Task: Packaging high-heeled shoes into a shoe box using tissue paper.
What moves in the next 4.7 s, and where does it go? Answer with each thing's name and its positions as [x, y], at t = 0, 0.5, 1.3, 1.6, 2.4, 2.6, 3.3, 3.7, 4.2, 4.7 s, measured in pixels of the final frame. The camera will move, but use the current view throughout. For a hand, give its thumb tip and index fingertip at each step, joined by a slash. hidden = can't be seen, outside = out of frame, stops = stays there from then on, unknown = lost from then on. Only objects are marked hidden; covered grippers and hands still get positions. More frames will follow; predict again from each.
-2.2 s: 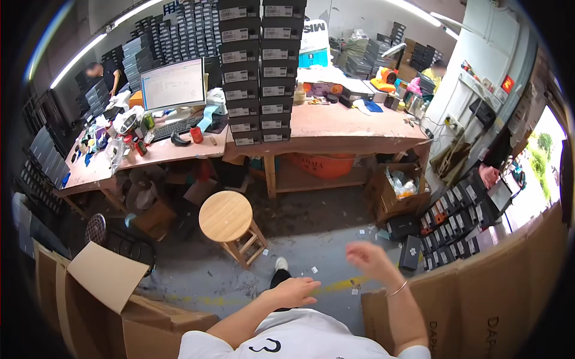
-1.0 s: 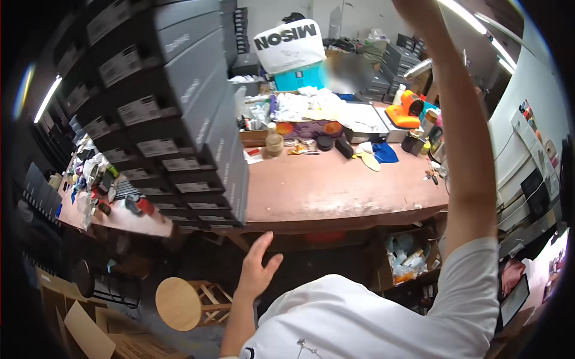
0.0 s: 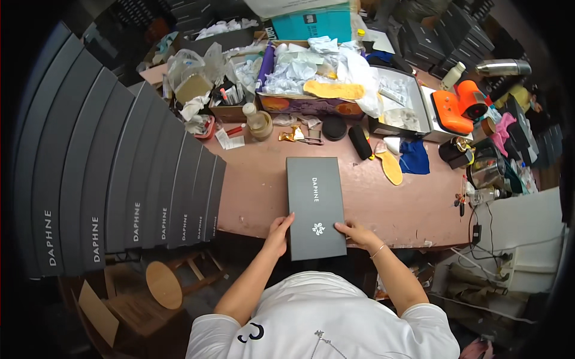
dark gray shoe box base: [316, 213] [317, 206] [316, 204] [316, 204] [322, 208] [317, 208] [301, 197] [302, 193] stops
dark gray shoe box lid: [315, 207] [246, 197] [240, 199] stops
white tissue shoe bag: hidden hidden hidden hidden [329, 192] [329, 192] [329, 192] [300, 189] [283, 182] [265, 206]
white tissue shoe bag: hidden hidden [322, 189] [373, 194] [372, 201] stops
white ribbed foam sheet: hidden [313, 193] [279, 189] [284, 181] [287, 191] [289, 191] [306, 196] stops
left hand: [292, 214]/[294, 217] [233, 209]/[220, 192] [296, 228]/[288, 206] [301, 231]/[294, 205] [301, 220]/[292, 205] [298, 215]/[296, 206] [279, 207]/[271, 196] [272, 223]/[274, 218] [280, 219]/[279, 207] [261, 205]/[271, 196]
right hand: [336, 223]/[337, 229] [329, 219]/[332, 199] [303, 221]/[313, 199] [376, 212]/[380, 193] [331, 259]/[326, 251] [300, 217]/[308, 192] [319, 204]/[325, 188] [315, 210]/[313, 203] [283, 227]/[287, 217] [266, 265]/[255, 251]

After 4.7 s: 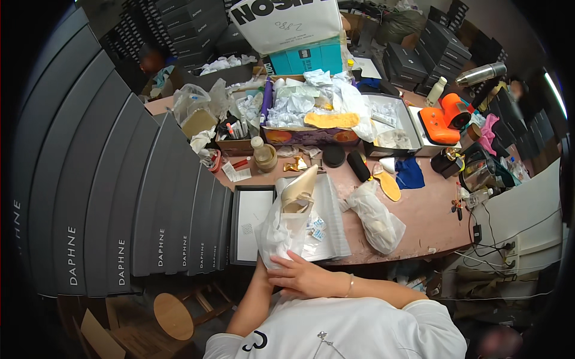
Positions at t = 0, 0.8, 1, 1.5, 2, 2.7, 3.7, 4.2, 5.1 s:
beige high-heeled shoe: [295, 202] [335, 186] [318, 247] [294, 259] [288, 257] [286, 253] [286, 254] [294, 269] [295, 268]
white tissue shoe bag: [281, 229] [239, 195] [253, 202] stops
crumpled paper wad: hidden [351, 194] [332, 238] [284, 243] [307, 201] stops
white toe shaper insert: hidden hidden hidden hidden [281, 248] [279, 243] [314, 220] stops
left hand: [272, 231]/[281, 222] [243, 229]/[237, 224] [296, 209]/[303, 208] [268, 245]/[291, 239] [262, 248]/[286, 241] [261, 243]/[284, 237] [254, 233]/[269, 230] [272, 231]/[273, 228] [264, 235]/[268, 229]
right hand: [286, 284]/[274, 272] [364, 203]/[361, 199] [353, 232]/[345, 222] [286, 245]/[283, 232] [296, 241]/[294, 231] [315, 224]/[318, 218] [257, 245]/[263, 241] [279, 278]/[270, 258] [292, 260]/[284, 252]

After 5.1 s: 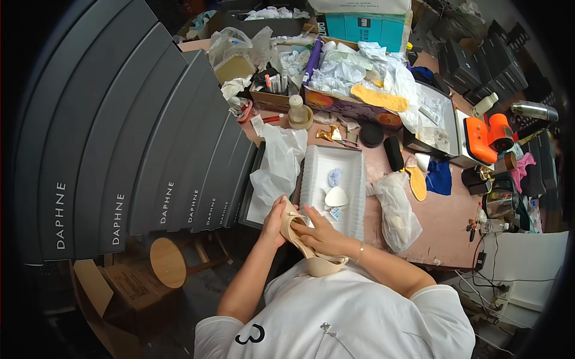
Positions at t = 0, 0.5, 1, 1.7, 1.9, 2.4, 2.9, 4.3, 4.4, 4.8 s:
beige high-heeled shoe: [305, 242] [303, 241] [304, 227] [302, 227] [304, 225] [304, 225] [306, 222] [317, 211] [295, 189] [277, 170]
white tissue shoe bag: [396, 211] [396, 211] [396, 211] [396, 211] [396, 211] [396, 211] [396, 211] [396, 211] [396, 211] [378, 201]
crumpled paper wad: [334, 177] [334, 177] [334, 177] [334, 177] [334, 177] [334, 177] [334, 177] [322, 196] [300, 176] hidden
white toe shaper insert: [336, 197] [336, 197] [336, 193] [299, 215] [299, 207] [296, 211] hidden hidden hidden hidden
left hand: [282, 202]/[287, 195] [280, 202]/[282, 194] [281, 216]/[305, 210] [284, 216]/[301, 211] [286, 213]/[301, 208] [295, 215]/[305, 216] [290, 204]/[312, 204] [318, 206]/[326, 209] [284, 184]/[285, 180] [343, 217]/[332, 202]
right hand: [305, 234]/[298, 224] [301, 244]/[291, 234] [335, 198]/[333, 191] [303, 229]/[307, 223] [302, 220]/[306, 211] [322, 203]/[328, 199] [307, 213]/[302, 204] [331, 205]/[342, 181] [358, 208]/[376, 181] [384, 231]/[387, 213]

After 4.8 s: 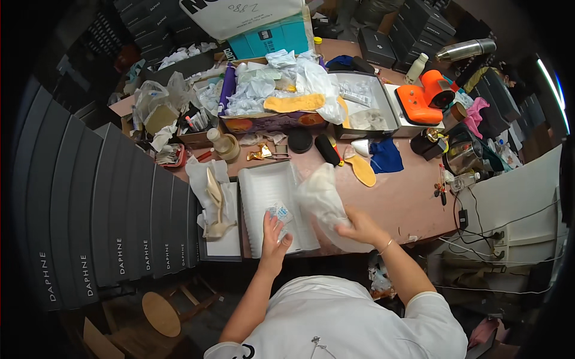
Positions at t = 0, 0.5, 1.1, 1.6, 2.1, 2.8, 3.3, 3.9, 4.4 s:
beige high-heeled shoe: hidden hidden [300, 236] [343, 182] [306, 237] [252, 253] [256, 232] [249, 235] [253, 251]
white tissue shoe bag: [323, 202] [267, 244] [262, 251] [239, 198] [286, 203] [274, 199] stops
crumpled paper wad: hidden hidden hidden [355, 186] [316, 229] [249, 237] [255, 226] [280, 209] [280, 204]
white toe shaper insert: hidden hidden hidden hidden hidden hidden hidden [246, 226] [260, 236]
left hand: [286, 229]/[276, 216] [263, 261]/[259, 234] [248, 260]/[244, 223] [227, 186]/[231, 178] [273, 206]/[278, 205] [228, 239]/[256, 236] [234, 222]/[254, 215] [224, 226]/[250, 225] [227, 243]/[252, 238]
right hand: [338, 230]/[338, 211] [271, 246]/[259, 237] [320, 225]/[308, 220] [377, 193]/[376, 183] [336, 199]/[331, 195] [252, 243]/[244, 231] [260, 234]/[255, 215] [283, 205]/[279, 194] [268, 248]/[267, 245]

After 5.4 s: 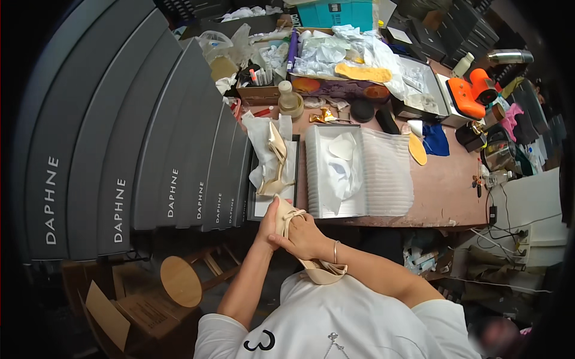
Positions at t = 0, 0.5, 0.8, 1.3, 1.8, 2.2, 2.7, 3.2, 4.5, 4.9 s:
beige high-heeled shoe: [277, 160] [277, 160] [277, 160] [277, 160] [277, 160] [277, 160] [277, 160] [277, 160] [277, 160] [285, 169]
beige high-heeled shoe: [304, 244] [310, 235] [318, 227] [318, 211] [321, 202] [311, 209] [342, 182] [350, 189] [332, 178] [332, 181]
white tissue shoe bag: [268, 151] [268, 151] [268, 151] [268, 151] [268, 151] [268, 151] [268, 151] [268, 151] [262, 137] [263, 141]
crumpled paper wad: [339, 170] [339, 170] [339, 170] [339, 170] [339, 170] [338, 170] [336, 174] [354, 176] [333, 172] [333, 175]
white toe shaper insert: [341, 147] [341, 147] [346, 144] [311, 209] hidden hidden hidden hidden hidden hidden
left hand: [275, 194]/[291, 198] [280, 204]/[305, 202] [292, 222]/[317, 216] [315, 214]/[309, 205] [304, 196]/[323, 196] [299, 207]/[311, 210] [320, 173]/[344, 170] [324, 199]/[316, 185] [279, 178]/[270, 161] [281, 182]/[286, 168]
right hand: [271, 237]/[280, 219] [337, 221]/[334, 212] [346, 146]/[345, 146] [330, 187]/[332, 179] [326, 202]/[322, 191] [341, 173]/[336, 163] [345, 183]/[340, 169] [348, 182]/[355, 149] [333, 193]/[319, 187] [334, 195]/[319, 189]

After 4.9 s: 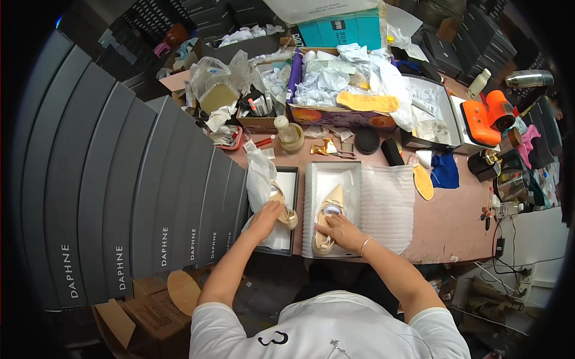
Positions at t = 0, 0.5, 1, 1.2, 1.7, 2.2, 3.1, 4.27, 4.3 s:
beige high-heeled shoe: [282, 206] [275, 152] [303, 197] [267, 179] [309, 238] [304, 225] [397, 242] [391, 291] [386, 296]
beige high-heeled shoe: [328, 220] [350, 166] [336, 213] [336, 206] [342, 230] [360, 229] [401, 203] stops
white tissue shoe bag: [260, 180] [283, 207] [286, 218] [286, 218] [286, 218] [286, 218] [306, 220] [349, 193] [350, 193]
left hand: [278, 217]/[284, 204] [281, 162]/[275, 154] [310, 199]/[313, 193] [275, 184]/[274, 174] [310, 220]/[323, 222] [304, 239]/[313, 237] [322, 218]/[325, 203] [333, 210]/[333, 211] [334, 210]/[336, 212]
right hand: [331, 231]/[316, 225] [350, 175]/[347, 172] [342, 210]/[333, 211] [341, 202]/[334, 206] [349, 217]/[337, 218] [366, 224]/[360, 225] [397, 283]/[382, 260] [388, 328]/[371, 289] [385, 336]/[369, 294]

